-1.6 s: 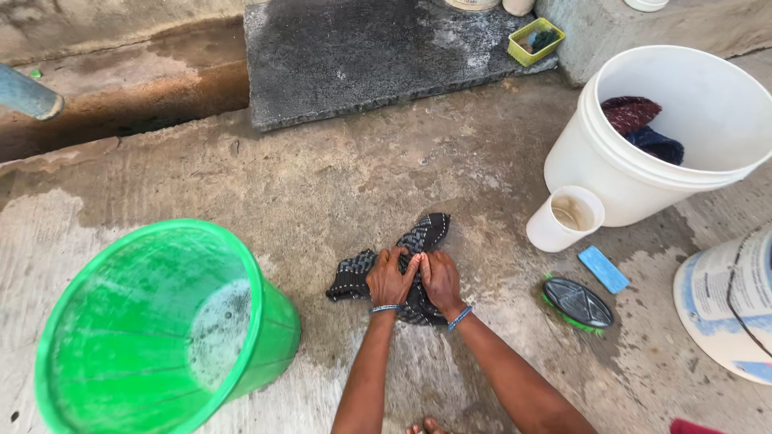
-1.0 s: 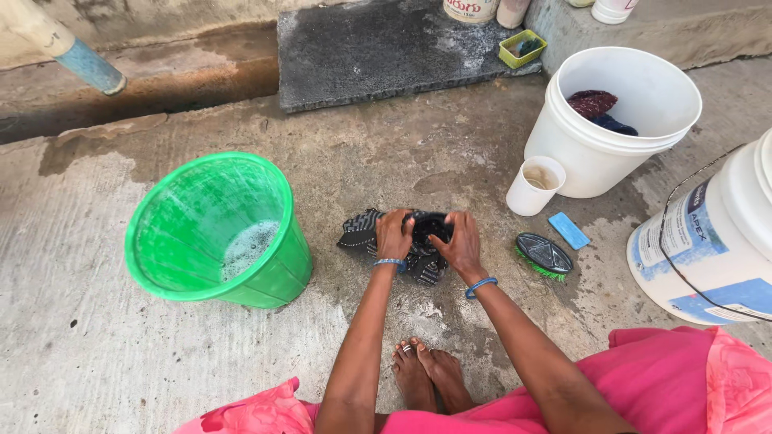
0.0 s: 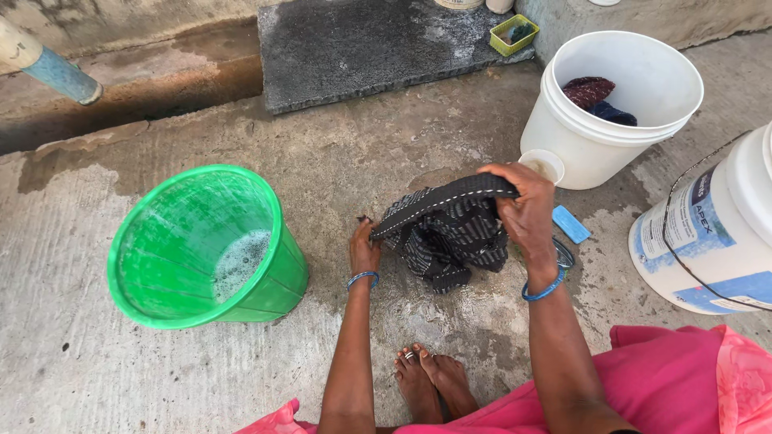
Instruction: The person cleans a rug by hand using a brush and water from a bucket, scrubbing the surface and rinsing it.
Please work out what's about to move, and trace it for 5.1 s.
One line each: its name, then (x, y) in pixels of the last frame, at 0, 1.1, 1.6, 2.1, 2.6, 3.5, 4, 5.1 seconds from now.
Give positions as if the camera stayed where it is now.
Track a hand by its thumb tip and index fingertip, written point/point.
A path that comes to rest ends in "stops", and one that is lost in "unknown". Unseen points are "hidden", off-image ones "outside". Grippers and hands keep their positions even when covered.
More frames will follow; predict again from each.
black patterned rug: (444, 231) (390, 177) (391, 181) (391, 193) (398, 192) (382, 181) stops
blue soap bar: (571, 224) (571, 224) (571, 224) (571, 224) (571, 224) (566, 220) (504, 218) (407, 205)
scrub brush with green bristles: (563, 254) (563, 254) (563, 254) (563, 254) (533, 248) (565, 277) stops
green plastic bucket: (205, 250) (205, 250) (205, 250) (205, 250) (205, 250) (205, 250) (143, 266) (181, 263)
left hand: (378, 239)/(377, 221) (363, 249)/(359, 247) (351, 258)/(349, 256) (345, 248)/(342, 246) (338, 265)/(332, 261) (327, 238)/(318, 252) (298, 248)/(283, 242) (349, 247)/(346, 246)
right hand: (495, 190)/(482, 169) (488, 209)/(483, 190) (485, 179)/(480, 168) (504, 211)/(507, 215) (528, 240)/(532, 233) (555, 232)/(569, 208) (493, 218)/(485, 203) (399, 220)/(399, 200)

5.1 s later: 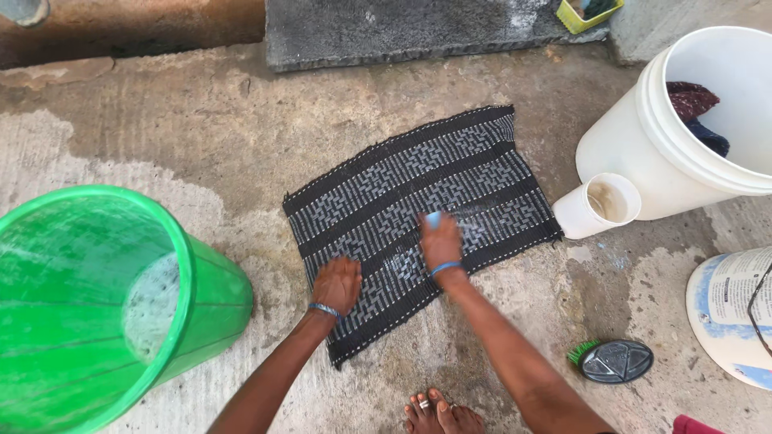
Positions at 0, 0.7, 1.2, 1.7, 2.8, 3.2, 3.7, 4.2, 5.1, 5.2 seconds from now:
blue soap bar: (434, 222) (471, 220) (471, 220) (471, 220) (460, 139) (454, 137) (493, 138) (493, 138) (493, 132) (443, 129)
left hand: (361, 275)/(356, 269) (355, 244)/(337, 220) (357, 247)/(340, 224) (356, 246)/(339, 224) (355, 244)/(334, 222) (353, 244)/(334, 224) (354, 243)/(334, 221) (348, 238)/(328, 218) (335, 243)/(320, 221) (334, 241)/(318, 219)
right hand: (423, 240)/(426, 216) (510, 165)/(515, 160) (517, 152)/(508, 161) (503, 175)/(509, 158) (450, 146)/(454, 132) (455, 149)/(460, 126) (447, 144)/(449, 135) (388, 158)/(403, 129) (487, 142)/(496, 121) (440, 147)/(448, 124)

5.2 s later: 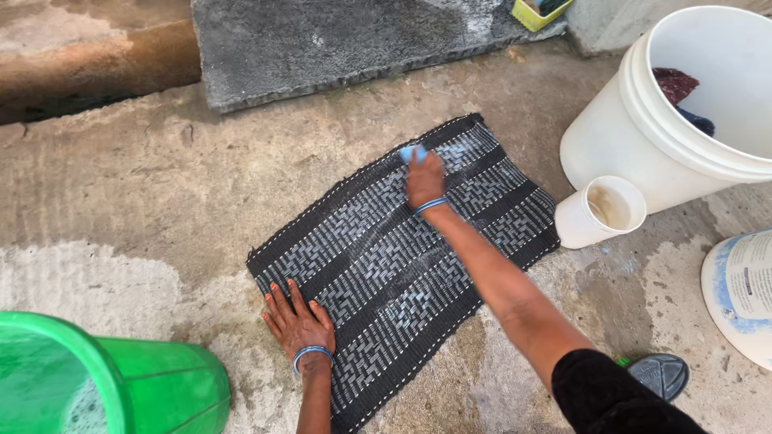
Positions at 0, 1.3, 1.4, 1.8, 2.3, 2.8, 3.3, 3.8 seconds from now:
black patterned rug: (398, 256) (406, 272) (412, 273) (403, 322) (379, 304) (395, 300) (424, 309) (380, 227)
blue soap bar: (413, 154) (483, 302) (473, 307) (533, 310) (548, 298) (548, 295) (618, 247) (561, 84)
left hand: (310, 301)/(287, 279) (324, 365)/(300, 359) (325, 362)/(317, 351) (247, 398)/(236, 377) (319, 433)/(261, 433) (289, 380)/(298, 377) outside/(212, 413) (147, 305)/(177, 265)
right hand: (412, 173)/(418, 147) (475, 318)/(501, 268) (462, 323)/(491, 274) (507, 312)/(508, 303) (529, 291)/(566, 277) (527, 284)/(527, 286) (628, 210)/(624, 208) (567, 38)/(554, 21)

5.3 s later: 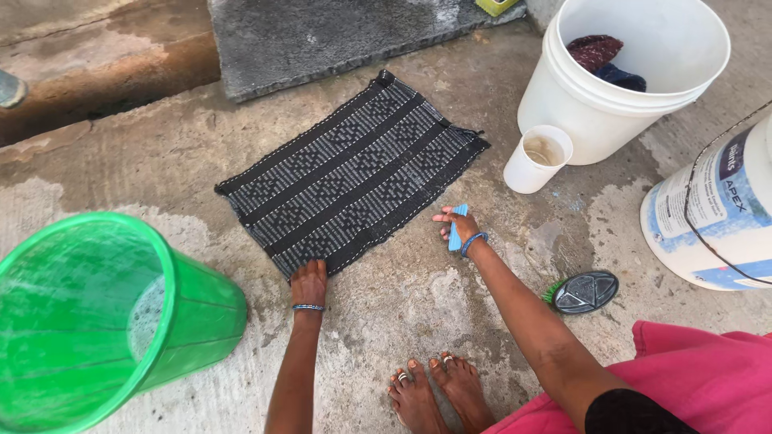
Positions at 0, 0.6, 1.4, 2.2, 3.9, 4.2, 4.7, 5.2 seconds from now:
black patterned rug: (350, 172) (357, 206) (361, 213) stops
blue soap bar: (457, 228) (460, 222) (480, 209) (480, 209) (377, 110) (429, 112) (393, 204) hidden
left hand: (317, 276)/(318, 270) (351, 336)/(357, 328) (296, 253)/(267, 244) (292, 254)/(268, 242) (293, 252)/(267, 240) (294, 251)/(268, 239) (290, 251)/(266, 239) (282, 253)/(261, 241)
right hand: (446, 214)/(441, 208) (462, 202)/(460, 201) (412, 200)/(422, 177) (334, 203)/(345, 173) (377, 121)/(371, 113) (424, 124)/(423, 107) (394, 215)/(399, 210) (412, 186)/(405, 167)

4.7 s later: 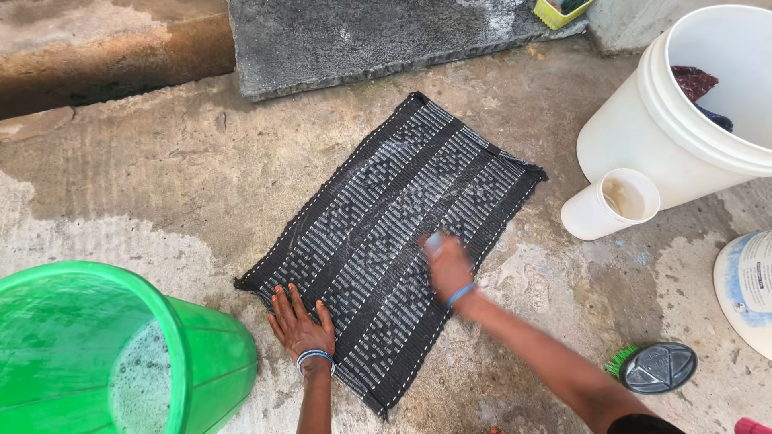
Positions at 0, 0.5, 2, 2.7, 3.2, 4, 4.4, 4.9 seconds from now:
blue soap bar: (433, 244) hidden (558, 262) (638, 247) (631, 246) (626, 246) (634, 250) (634, 250)
left hand: (317, 301)/(289, 285) (308, 305)/(283, 289) (306, 312)/(286, 300) (311, 310)/(290, 298) (311, 311)/(290, 299) (313, 310)/(292, 299) (399, 286)/(389, 268) (615, 266)/(601, 248)
right hand: (434, 257)/(439, 249) (464, 232)/(457, 209) (552, 274)/(555, 250) (610, 255)/(679, 227) (604, 257)/(678, 229) (636, 249)/(647, 248) (620, 257)/(625, 256) (617, 279)/(615, 271)

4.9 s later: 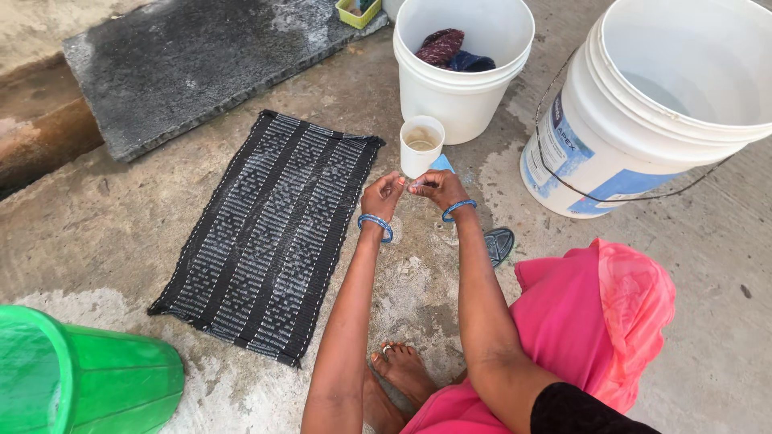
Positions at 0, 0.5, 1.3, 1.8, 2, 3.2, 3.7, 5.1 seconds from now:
black patterned rug: (273, 234) (273, 234) (273, 234) (273, 234) (273, 234) (273, 234) (273, 234) (285, 259)
scrub brush with green bristles: (496, 246) (496, 246) (496, 246) (496, 246) (496, 246) (494, 272) (354, 227) (369, 214)
left hand: (405, 183)/(398, 174) (322, 204)/(320, 209) (223, 378)/(220, 348) (243, 283)/(206, 278) (231, 280)/(195, 280) (224, 290)/(195, 283) (324, 310)/(292, 286) (302, 377)/(280, 351)
right hand: (411, 192)/(411, 187) (340, 225)/(334, 212) (286, 283)/(290, 255) (315, 213)/(316, 182) (305, 177)/(324, 154) (499, 285)/(453, 257) (337, 239)/(345, 214) (365, 193)/(355, 200)

